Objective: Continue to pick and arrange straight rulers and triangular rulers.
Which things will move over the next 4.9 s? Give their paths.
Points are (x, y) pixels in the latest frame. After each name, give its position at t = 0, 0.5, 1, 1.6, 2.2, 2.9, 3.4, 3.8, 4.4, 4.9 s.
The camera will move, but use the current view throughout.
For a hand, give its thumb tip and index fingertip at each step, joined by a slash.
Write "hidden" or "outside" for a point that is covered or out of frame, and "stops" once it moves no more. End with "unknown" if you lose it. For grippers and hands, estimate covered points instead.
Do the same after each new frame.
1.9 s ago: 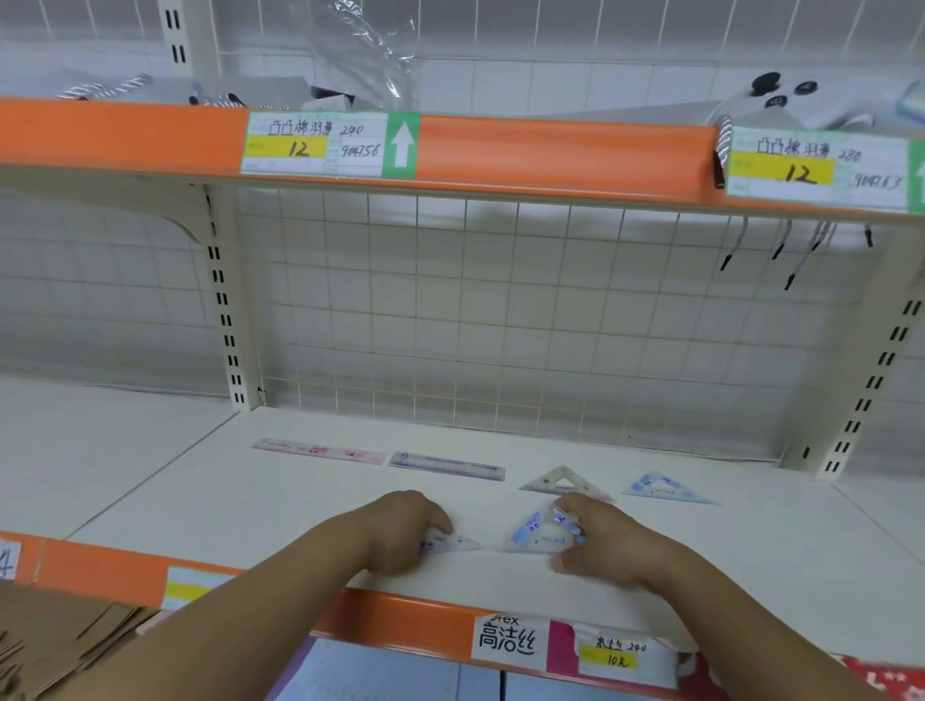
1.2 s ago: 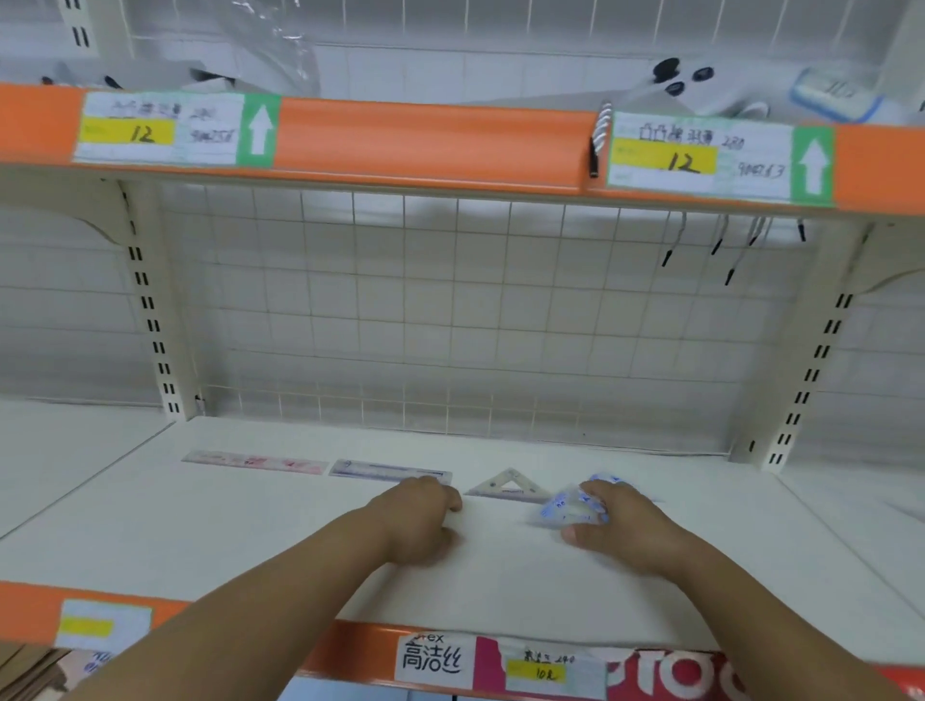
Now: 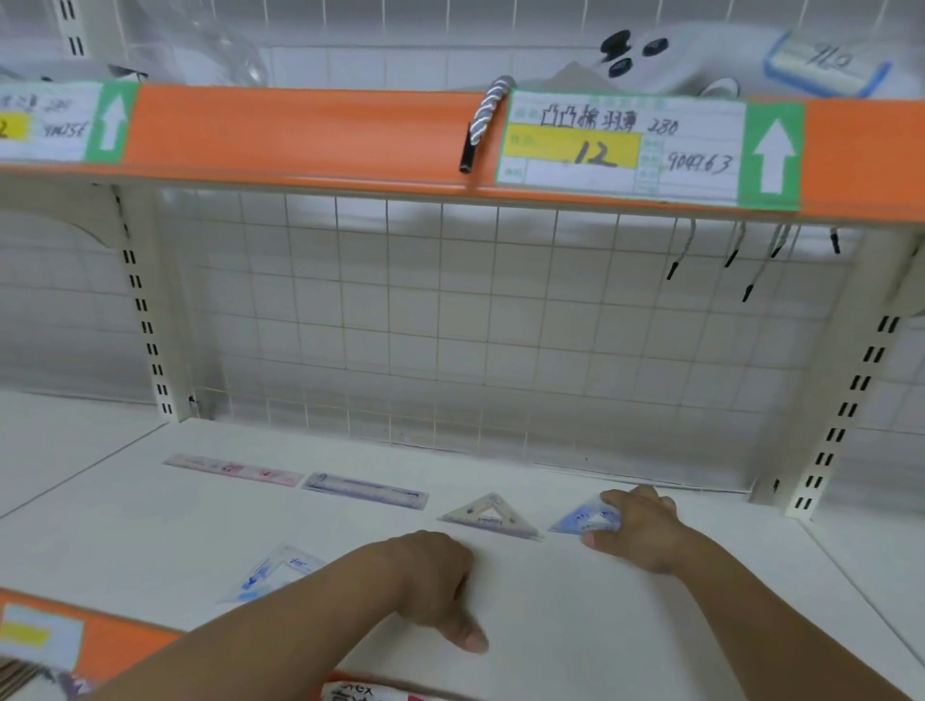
clear blue-patterned triangular ruler: (277, 574) (277, 574) (283, 574) (289, 574) (284, 535) (202, 504) (193, 507) (184, 506) (197, 507) (197, 507)
left hand: (486, 637)/(453, 587) (484, 633)/(452, 587) (322, 553)/(339, 543) (199, 550)/(221, 543) (182, 551)/(188, 526) (73, 560)/(81, 535) (77, 564)/(86, 535) (94, 553)/(100, 530) (202, 587)/(204, 565) outside/(440, 661)
right hand: (580, 531)/(601, 491) (551, 522)/(565, 487) (416, 548)/(429, 529) (302, 583)/(339, 545) (316, 531)/(312, 518) (220, 502)/(222, 507) (193, 510)/(199, 504) (175, 515)/(198, 509) (266, 560)/(280, 583) (541, 675)/outside

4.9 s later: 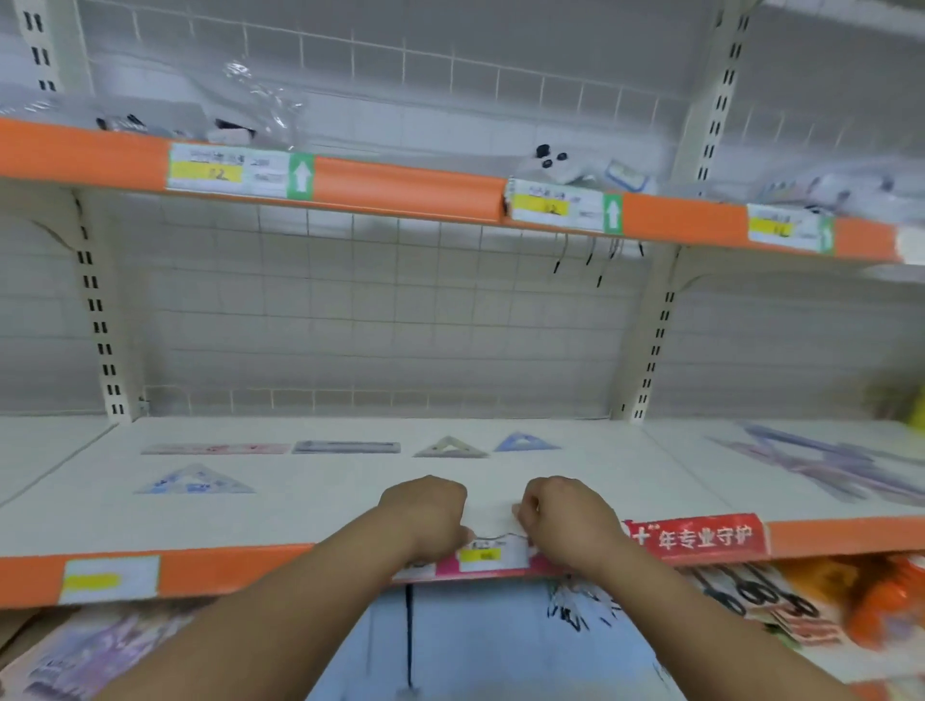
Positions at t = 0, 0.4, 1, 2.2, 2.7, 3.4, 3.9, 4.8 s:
pink patterned straight ruler: hidden hidden hidden (851, 479) (868, 487) (873, 489) (865, 476) (869, 470)
blue patterned straight ruler: (802, 441) (802, 441) (802, 441) (802, 441) (806, 440) (810, 440) (830, 441) (822, 426)
left hand: (470, 523)/(450, 512) (593, 537)/(570, 529) (653, 455)/(647, 459) (813, 461)/(793, 454) (839, 476)/(816, 459) (836, 476)/(819, 465) (822, 466)/(822, 460) (848, 471)/(821, 456)
right hand: (514, 496)/(531, 513) (637, 524)/(650, 542) (722, 468)/(747, 486) (867, 448)/(868, 456) (842, 448)/(838, 449) (845, 454)/(858, 454) (882, 451)/(889, 452) (860, 434)/(852, 425)

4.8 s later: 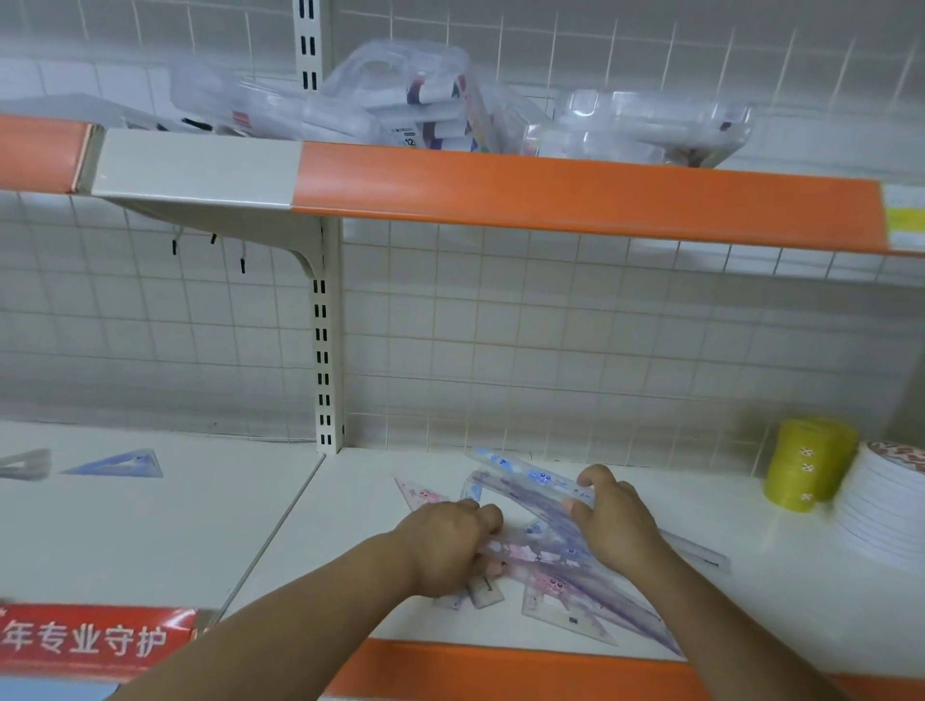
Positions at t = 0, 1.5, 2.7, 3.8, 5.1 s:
pink patterned straight ruler: (529, 554) (348, 529) outside outside outside
blue patterned straight ruler: (541, 477) (320, 499) outside outside outside
left hand: (492, 553)/(487, 523) (289, 529)/(291, 501) outside outside outside
right hand: (568, 494)/(579, 479) (423, 498)/(421, 485) outside outside outside/(17, 519)

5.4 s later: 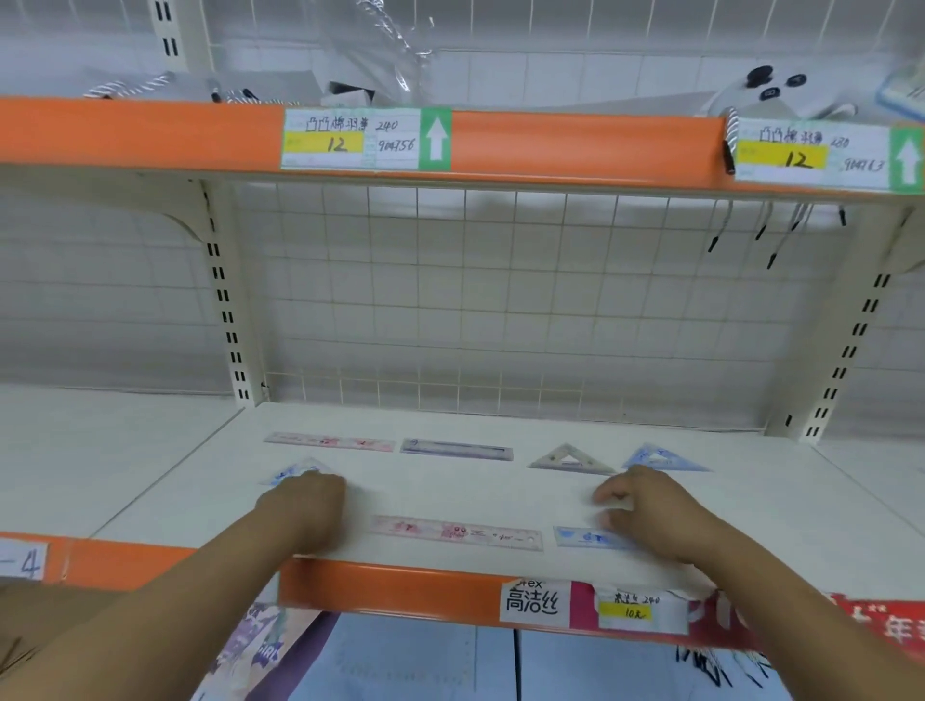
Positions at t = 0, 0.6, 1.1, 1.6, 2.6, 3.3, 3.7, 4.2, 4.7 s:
pink patterned straight ruler: (457, 533) (441, 528) (445, 528) (420, 481) (332, 436) stops
left hand: (328, 511)/(334, 503) (308, 529)/(285, 502) (309, 528)/(284, 496) (309, 529)/(284, 500) (272, 532)/(263, 494) (285, 533)/(263, 496) (272, 526)/(258, 503) (349, 513)/(349, 499) (524, 520)/(507, 500)
right hand: (604, 516)/(592, 496) (486, 534)/(495, 528) (495, 526)/(492, 514) (451, 506)/(447, 477) (354, 434)/(354, 419) (350, 437)/(349, 439) (337, 448)/(345, 438) (421, 467)/(429, 463) (621, 507)/(630, 503)

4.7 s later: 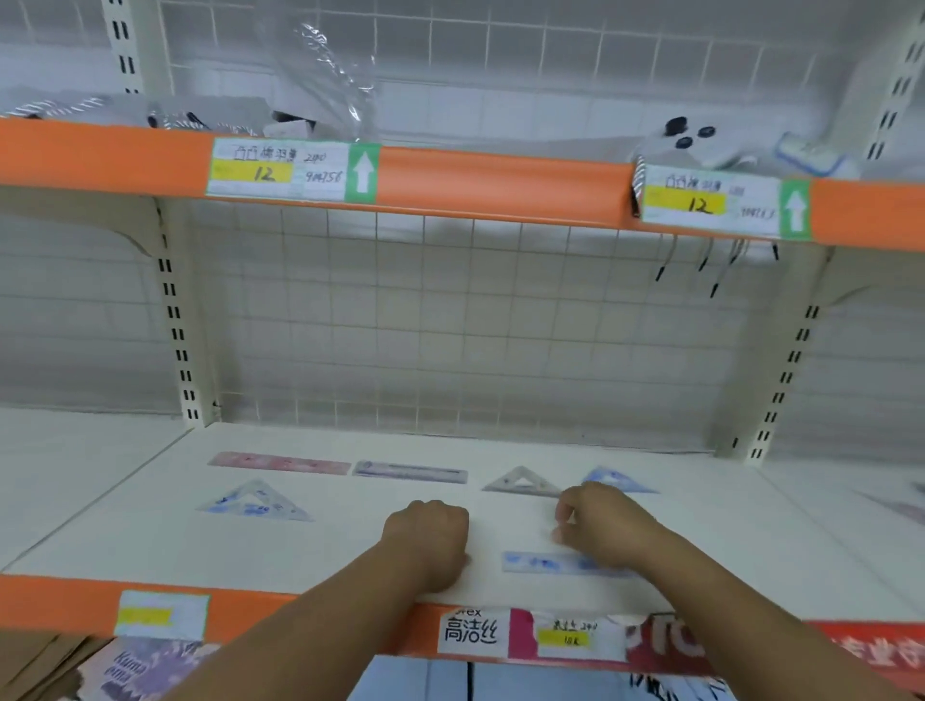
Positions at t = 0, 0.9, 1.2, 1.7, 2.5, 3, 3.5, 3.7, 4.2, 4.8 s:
blue patterned straight ruler: (568, 564) (521, 524) (426, 514) (388, 509) (389, 514) (389, 515) (416, 515) stops
left hand: (467, 544)/(451, 524) (441, 556)/(426, 535) (375, 561)/(362, 544) (356, 565)/(341, 545) (360, 564)/(342, 541) (360, 548)/(348, 530) (412, 539)/(398, 522) (451, 541)/(434, 522) (630, 561)/(598, 539) (909, 596)/(857, 573)
right hand: (564, 530)/(574, 525) (574, 525)/(550, 525) (479, 509)/(460, 503) (437, 506)/(422, 496) (447, 516)/(423, 521) (423, 516)/(445, 532) (494, 530)/(512, 561) (537, 532)/(559, 564) (726, 552)/(759, 585) outside

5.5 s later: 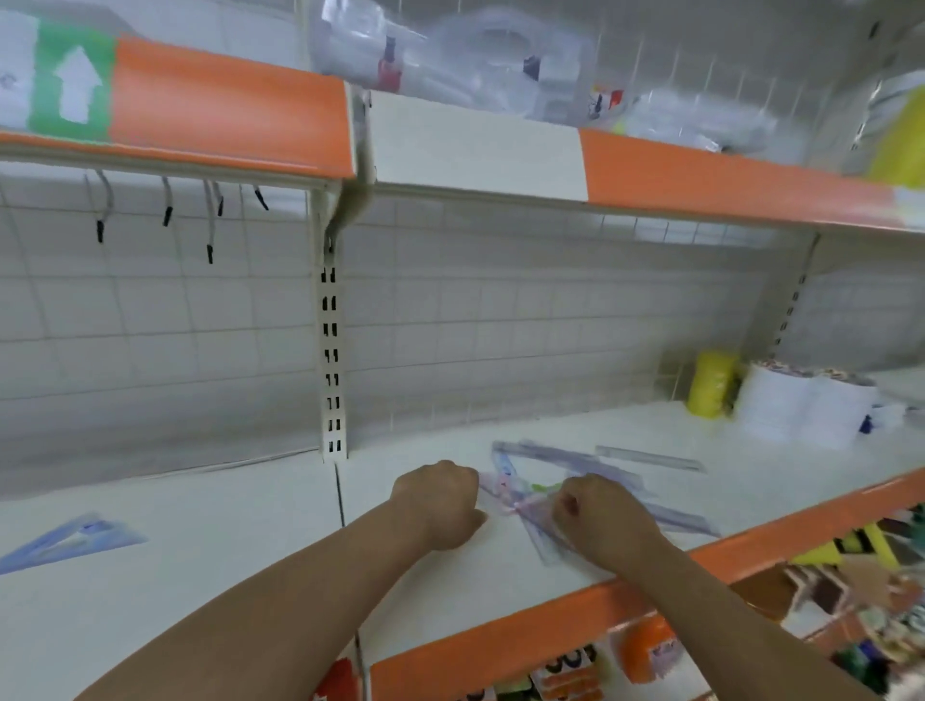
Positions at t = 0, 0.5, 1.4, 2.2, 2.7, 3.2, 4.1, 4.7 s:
clear pale pink straight ruler: hidden (557, 495) (556, 501) (556, 491) (556, 493) (544, 488) (538, 467) (459, 509)
translucent purple straight ruler: hidden (621, 506) (613, 501) (592, 481) (593, 480) (578, 460) (573, 462) (533, 488)
left hand: (487, 503)/(471, 484) (509, 486)/(495, 476) (528, 520)/(501, 500) (526, 504)/(507, 483) (522, 511)/(506, 494) (488, 507)/(479, 487) (486, 497)/(469, 476) (357, 560)/(358, 535)
right hand: (565, 499)/(578, 521) (606, 460)/(609, 473) (618, 508)/(627, 491) (610, 481)/(610, 475) (617, 493)/(638, 479) (616, 470)/(602, 467) (612, 472)/(592, 464) (566, 493)/(542, 475)

